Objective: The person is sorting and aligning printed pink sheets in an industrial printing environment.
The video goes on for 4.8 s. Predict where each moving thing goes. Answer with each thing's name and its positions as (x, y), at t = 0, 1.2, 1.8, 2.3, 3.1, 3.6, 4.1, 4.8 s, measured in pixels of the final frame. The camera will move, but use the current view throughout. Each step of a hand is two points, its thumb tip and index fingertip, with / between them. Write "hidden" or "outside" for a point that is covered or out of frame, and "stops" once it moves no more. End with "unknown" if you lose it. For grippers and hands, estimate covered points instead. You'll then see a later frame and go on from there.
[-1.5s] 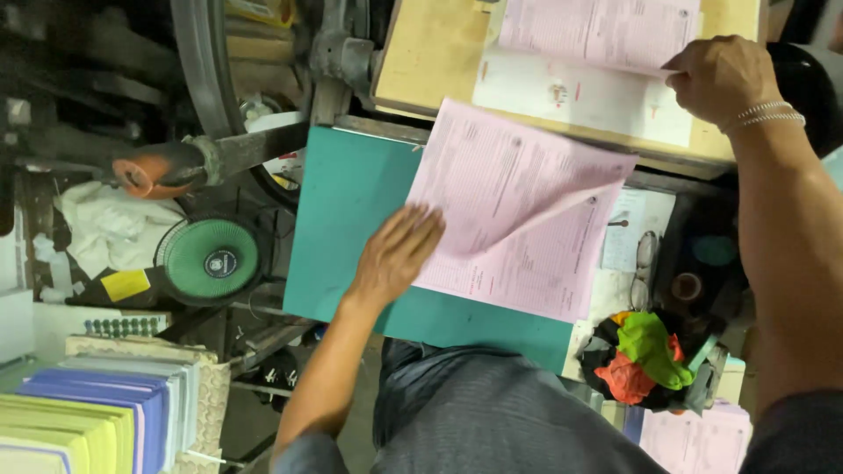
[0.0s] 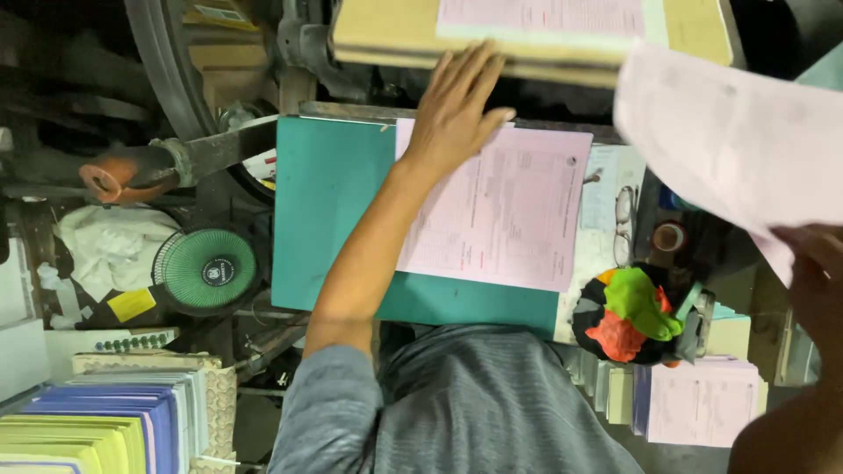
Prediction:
pink printed sheet: (543, 13) (506, 198) (509, 217) (509, 217) hidden hidden hidden hidden
pink printed sheet: (738, 138) hidden hidden (535, 18) (488, 213) (517, 208) stops
pink printed sheet: hidden outside outside (635, 99) outside outside outside (505, 185)
pink printed sheet: hidden hidden outside outside outside outside (797, 194) (566, 12)
left hand: (507, 114)/(496, 56) (501, 285)/(497, 234) (719, 258)/(734, 247) (491, 114)/(492, 84) (425, 247)/(386, 209) (439, 250)/(405, 210) (488, 163)/(476, 129) (442, 250)/(453, 232)
right hand: (791, 244)/(772, 238) (789, 245)/outside (809, 295)/(794, 278) (729, 166)/(717, 173) (663, 155)/(677, 131) outside outside/(838, 306) (642, 47)/(633, 47)

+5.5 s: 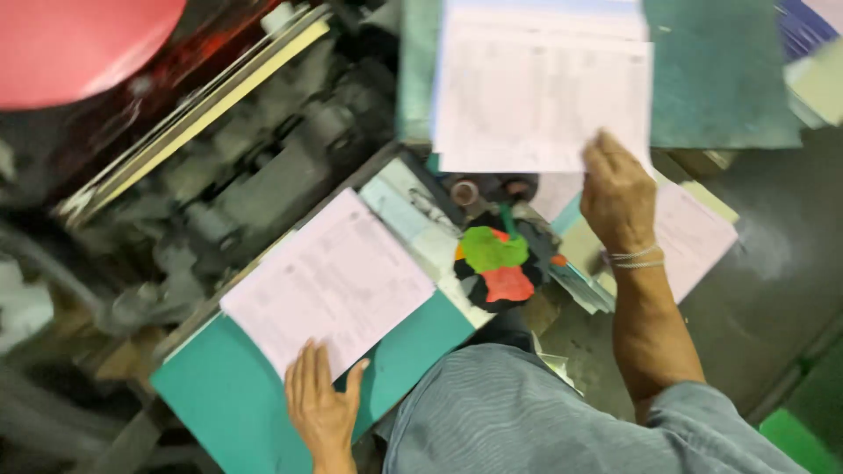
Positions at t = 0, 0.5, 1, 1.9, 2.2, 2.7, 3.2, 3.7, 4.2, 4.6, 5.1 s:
pink printed sheet: hidden hidden (236, 145) (332, 309) (332, 309) (332, 309) (332, 309) hidden hidden hidden hidden
pink printed sheet: (543, 105) (537, 120) (342, 144) hidden hidden hidden (280, 230) (295, 340) (330, 337) stops
pink printed sheet: hidden (530, 78) (530, 78) (530, 78) (548, 91) (510, 146) (296, 157) (228, 173) stops
pink printed sheet: hidden hidden hidden hidden hidden (538, 90) (538, 90) (538, 90) (545, 110) (548, 119) (364, 141)
left hand: (362, 359)/(320, 346) (332, 344)/(307, 334) (302, 223)/(252, 197) (322, 370)/(286, 365) (332, 373)/(299, 369) (297, 330)/(276, 319) (277, 275)/(266, 263) (335, 401)/(314, 391) (328, 386)/(296, 376) (314, 396)/(283, 391) (295, 225)/(237, 204)
right hand: (594, 168)/(589, 152) (609, 177)/(587, 172) (404, 152)/(396, 164) (520, 177)/(511, 163) (601, 165)/(600, 168) (587, 183)/(565, 184) (365, 135)/(367, 147) (305, 188)/(271, 178) (580, 193)/(585, 172) (607, 173)/(590, 183) (413, 167)/(403, 181)

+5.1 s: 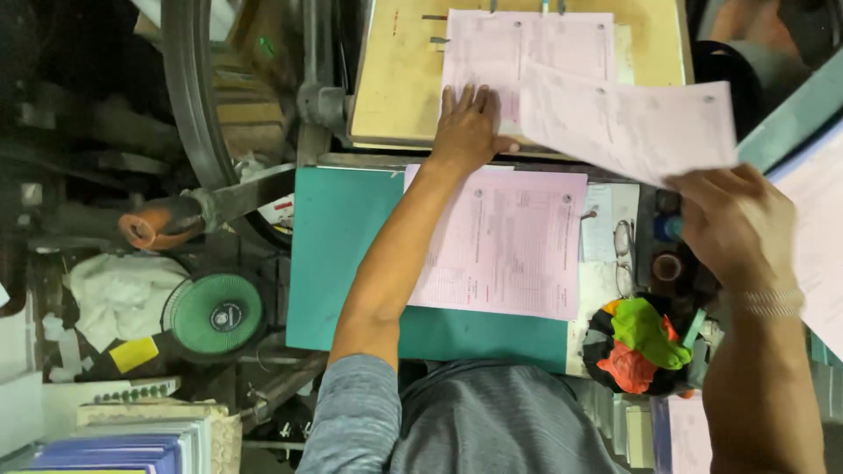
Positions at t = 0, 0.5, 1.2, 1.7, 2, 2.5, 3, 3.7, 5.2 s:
pink printed sheet: (520, 59) (451, 228) (491, 240) (491, 240) (491, 240) (491, 240) hidden hidden hidden
pink printed sheet: (630, 125) (522, 62) (524, 64) (525, 65) (526, 66) (471, 211) (480, 239) (480, 239) hidden
pink printed sheet: (817, 237) (817, 237) (836, 215) (796, 241) (648, 177) (528, 66) hidden hidden (481, 226)
pink printed sheet: hidden hidden hidden hidden (788, 209) (788, 209) (788, 209) outside hidden
left hand: (515, 142)/(491, 87) (409, 293)/(416, 273) (417, 276)/(387, 243) (429, 253)/(412, 220) (516, 148)/(502, 91) (422, 266)/(422, 245) (425, 283)/(393, 244) (416, 272)/(384, 234) (419, 262)/(386, 222)
right hand: (700, 184)/(674, 187) (570, 95)/(549, 88) (829, 322)/(822, 324) (801, 347)/(812, 357) (735, 249)/(711, 247) (597, 101)/(590, 102) (665, 245)/(693, 214) outside unknown

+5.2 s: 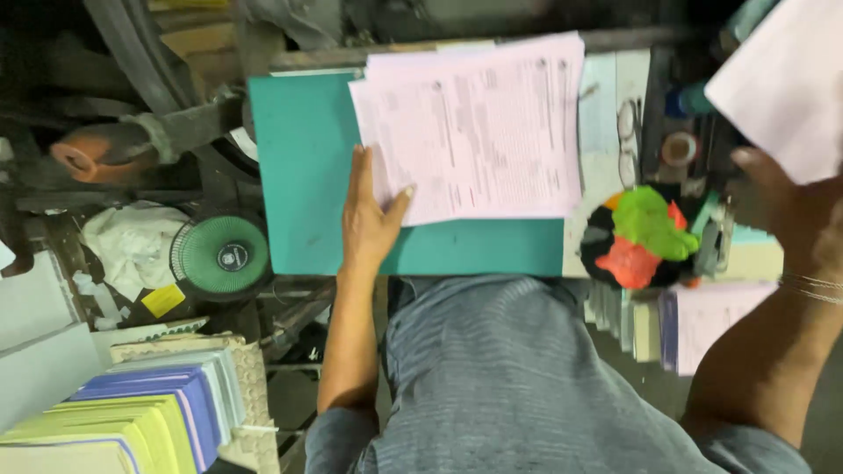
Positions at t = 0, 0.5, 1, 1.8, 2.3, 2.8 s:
pink printed sheet: (468, 138) (496, 130) (496, 130) (496, 130) hidden hidden
pink printed sheet: hidden hidden outside (452, 138) (468, 154) (468, 154)
pink printed sheet: hidden hidden (714, 48) outside hidden hidden
left hand: (409, 190)/(366, 148) (416, 169)/(377, 124) (490, 37)/outside (398, 233)/(401, 208) (415, 215)/(396, 186) (417, 185)/(402, 159)

